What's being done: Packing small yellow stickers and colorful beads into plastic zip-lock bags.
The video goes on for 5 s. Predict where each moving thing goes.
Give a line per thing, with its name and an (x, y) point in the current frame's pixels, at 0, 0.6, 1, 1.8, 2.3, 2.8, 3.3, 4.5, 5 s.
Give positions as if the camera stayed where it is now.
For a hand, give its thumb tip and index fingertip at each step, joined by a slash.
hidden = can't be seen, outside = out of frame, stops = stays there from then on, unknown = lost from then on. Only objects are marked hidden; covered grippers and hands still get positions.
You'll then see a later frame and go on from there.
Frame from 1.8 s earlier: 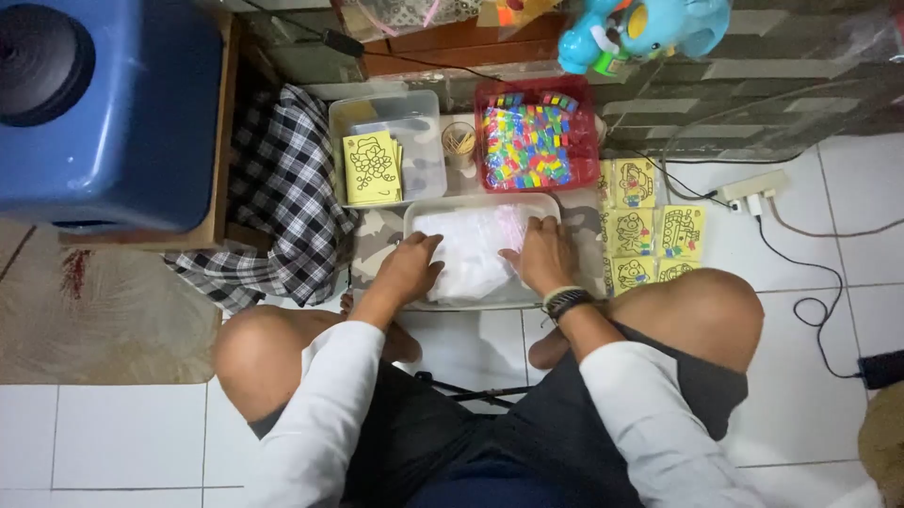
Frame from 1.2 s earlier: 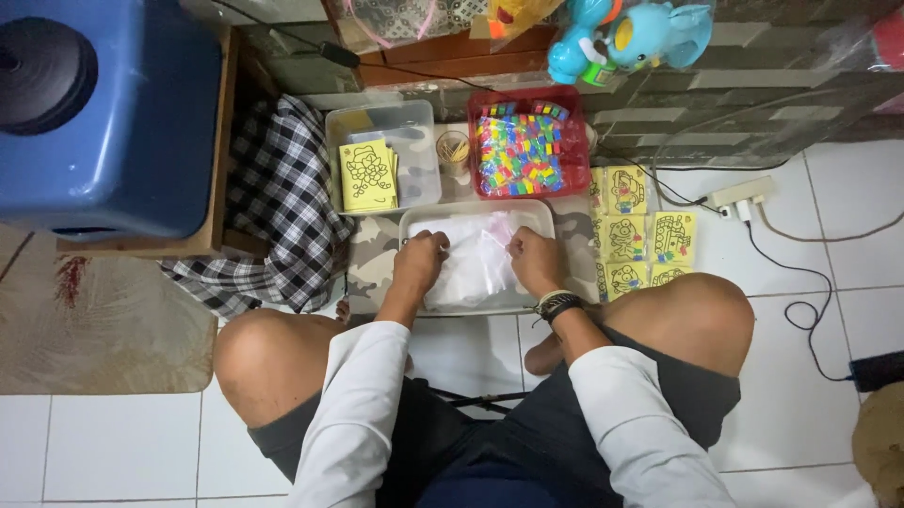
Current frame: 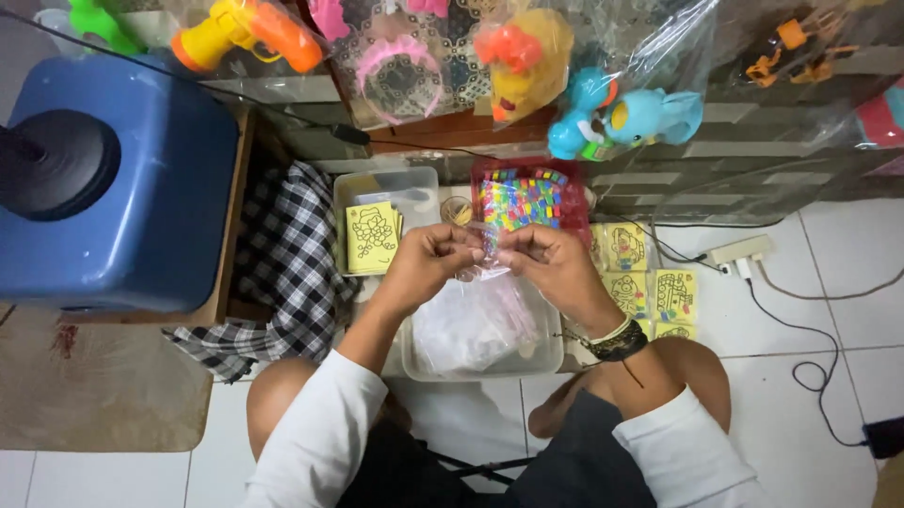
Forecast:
clear zip-lock bag: (486, 254) (491, 246) (491, 245) (524, 258) (488, 248) (490, 243) (385, 189) (329, 167) (399, 181)
yellow flower sticker card: (371, 237) (371, 237) (371, 237) (371, 237) (371, 237) (371, 237) (371, 237) (372, 222) (511, 179)
left hand: (478, 256)/(478, 245) (482, 266)/(480, 251) (478, 253)/(476, 236) (500, 277)/(483, 190) (490, 262)/(486, 250) (482, 271)/(483, 262) (387, 211)/(378, 215) (335, 195)/(327, 185) (396, 212)/(390, 199)
right hand: (500, 259)/(500, 242) (504, 249)/(504, 246) (505, 256)/(505, 242) (554, 233)/(507, 246) (499, 259)/(500, 252) (504, 251)/(503, 252) (475, 225)/(466, 213) (404, 225)/(401, 228) (556, 168)/(557, 157)

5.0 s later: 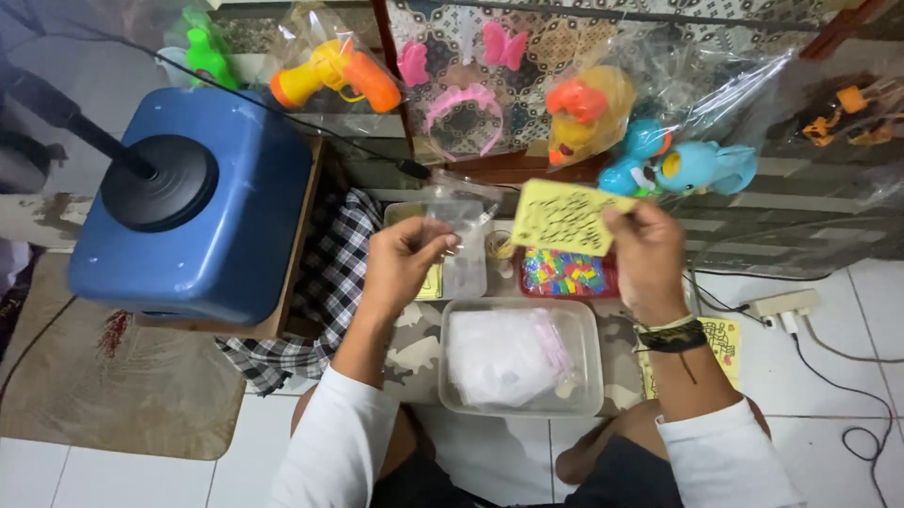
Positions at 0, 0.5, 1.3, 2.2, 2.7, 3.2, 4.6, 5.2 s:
clear zip-lock bag: (458, 214) (518, 265) (531, 279) (540, 270) (536, 267) (531, 262) (542, 257) (526, 266)
yellow flower sticker card: (568, 219) (608, 220) (598, 234) (567, 255) (545, 272) (540, 266) (555, 261) (534, 270)
left hand: (453, 243)/(448, 230) (521, 276)/(518, 267) (526, 269)/(533, 257) (527, 288)/(520, 289) (535, 269)/(531, 266) (528, 257)/(524, 249) (532, 271)/(531, 261) (514, 272)/(512, 259)
right hand: (609, 210)/(610, 199) (632, 210)/(630, 213) (619, 211)/(609, 221) (569, 228)/(560, 222) (544, 251)/(540, 241) (549, 258)/(552, 241) (565, 234)/(563, 228) (556, 245)/(553, 241)

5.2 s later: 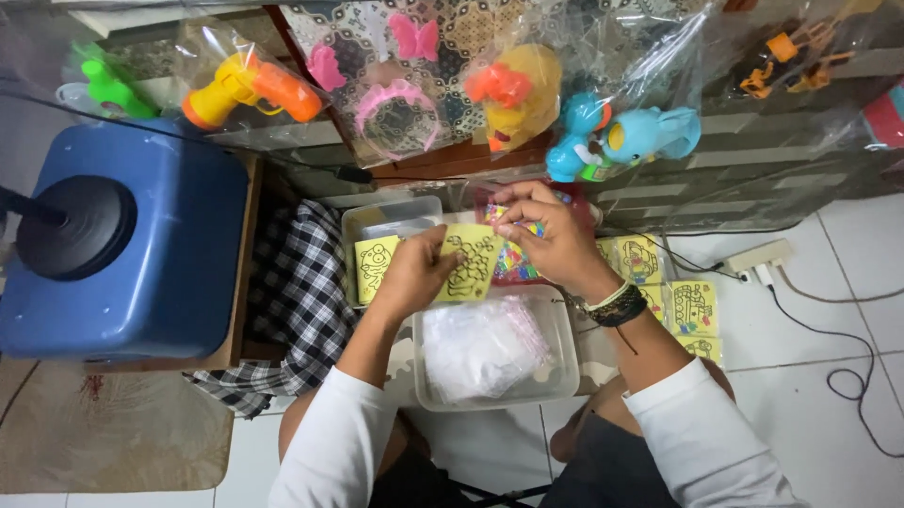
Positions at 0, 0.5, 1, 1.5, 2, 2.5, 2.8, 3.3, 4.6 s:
clear zip-lock bag: (473, 257) (449, 226) (449, 224) (447, 220) (479, 241) (481, 245) (472, 241) (416, 210) (414, 212)
yellow flower sticker card: (468, 262) (449, 241) (449, 240) (447, 237) (477, 255) (479, 257) (471, 253) (418, 224) (414, 228)
small strip of colorful beads: hidden hidden hidden (551, 192) (508, 200) (495, 244) (489, 264) (430, 228) (427, 234)
left hand: (463, 264)/(461, 251) (448, 245)/(434, 244) (443, 242)/(441, 224) (443, 237)/(439, 222) (467, 260)/(456, 258) (475, 263)/(469, 251) (463, 258)/(462, 239) (412, 226)/(406, 225) (411, 228)/(408, 217)
right hand: (497, 232)/(494, 228) (543, 247)/(539, 234) (538, 239)/(535, 241) (559, 194)/(560, 184) (524, 192)/(520, 186) (509, 223)/(501, 221) (500, 226)/(495, 223) (485, 204)/(482, 194) (487, 226)/(490, 222)

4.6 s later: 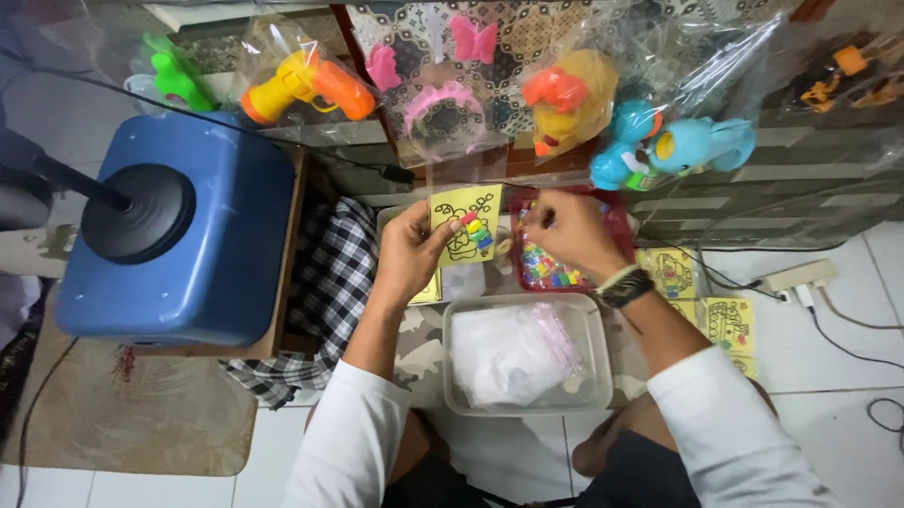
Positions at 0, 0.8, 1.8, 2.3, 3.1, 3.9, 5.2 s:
clear zip-lock bag: (466, 209) (523, 235) (524, 236) (525, 242) (530, 233) (525, 244) (527, 212)
yellow flower sticker card: (465, 224) (522, 246) (522, 250) (523, 256) (531, 247) (525, 247) (527, 212)
small strip of colorful beads: (477, 231) (530, 254) (535, 257) (527, 279) (530, 272) (525, 265) (535, 242)
thin wooden toothpick: (520, 188) (551, 210) hidden hidden hidden hidden hidden
left hand: (462, 224)/(459, 214) (504, 252)/(500, 247) (508, 250)/(510, 233) (507, 225)/(512, 216) (513, 234)/(519, 215) (504, 234)/(504, 221) (511, 236)/(507, 219)
right hand: (532, 228)/(536, 224) (564, 202)/(561, 194) (546, 208)/(544, 198) (544, 227)/(543, 217) (561, 200)/(550, 202) (552, 236)/(548, 225) (546, 225)/(550, 212)

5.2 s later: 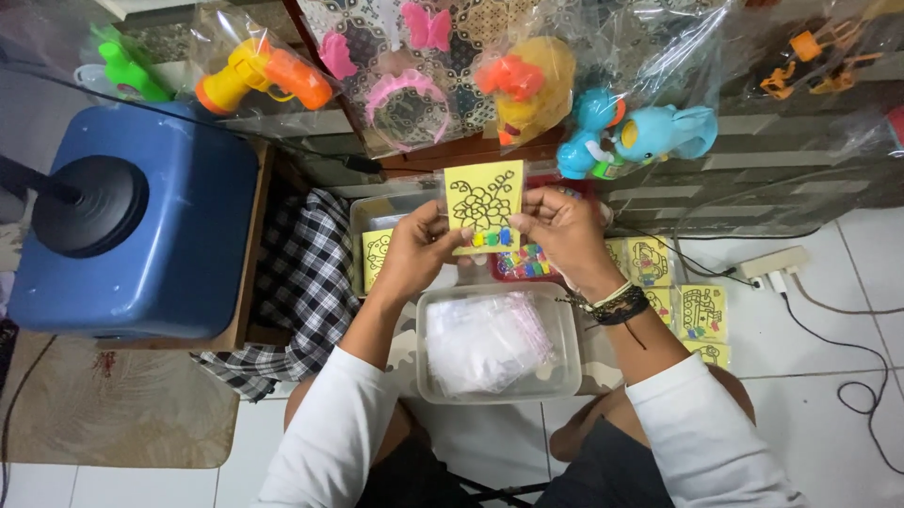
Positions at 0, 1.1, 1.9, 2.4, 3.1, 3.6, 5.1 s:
clear zip-lock bag: (483, 206) (503, 203) (741, 265) (659, 298) (649, 300) stops
yellow flower sticker card: (483, 206) (503, 203) (741, 265) (659, 298) (649, 300) stops
small strip of colorful beads: (490, 237) (506, 236) (730, 288) (662, 317) (650, 317) stops
left hand: (472, 231)/(469, 212) (461, 243)/(464, 217) (431, 271)/(436, 257) (430, 273)/(431, 261) (423, 278)/(425, 266) (463, 331)/(463, 315) (484, 299)/(492, 294)
right hand: (508, 218)/(512, 204) (533, 211)/(532, 207) (747, 288)/(746, 284) (674, 313)/(672, 307) (665, 319)/(667, 320) (693, 251)/(691, 251) (495, 265)/(493, 261)

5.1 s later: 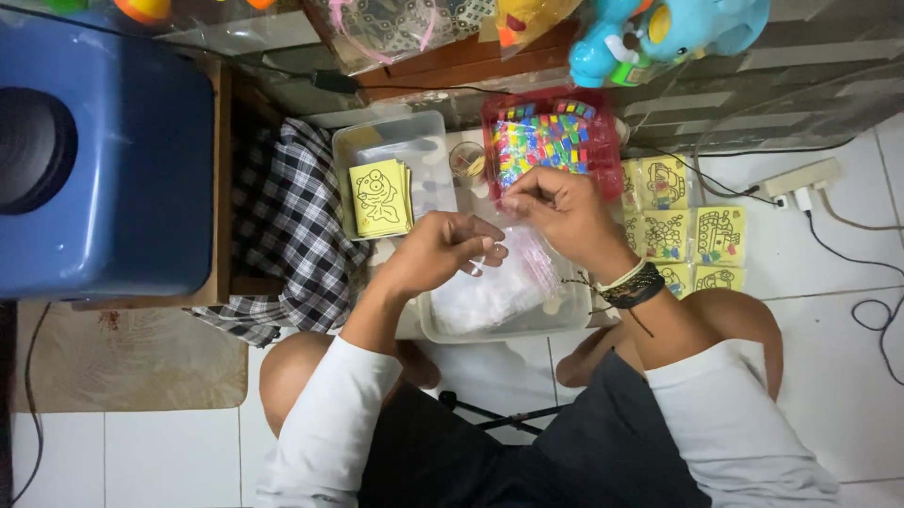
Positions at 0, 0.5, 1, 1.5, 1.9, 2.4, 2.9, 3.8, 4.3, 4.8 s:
clear zip-lock bag: (494, 233) (488, 194) (498, 202) (407, 151) (345, 135) (329, 129) (329, 128) (318, 121) (458, 178) (481, 200)
yellow fish sticker card: (379, 198) (379, 198) (379, 198) (379, 198) (379, 198) (379, 198) (379, 198) (418, 175) (547, 90) (522, 114)
left hand: (491, 243)/(500, 237) (490, 227)/(487, 221) (492, 228)/(497, 219) (403, 175)/(400, 178) (348, 170)/(345, 163) (329, 164)/(330, 157) (331, 161)/(334, 154) (331, 156)/(331, 145) (467, 193)/(467, 184) (480, 203)/(487, 179)
right hand: (503, 202)/(501, 198) (504, 219)/(510, 187) (516, 208)/(520, 209) (509, 178)/(505, 165) (412, 189)/(401, 169) (421, 180)/(420, 168) (377, 167)/(380, 162) (436, 151)/(441, 144) (604, 87)/(616, 91) (576, 105)/(580, 119)

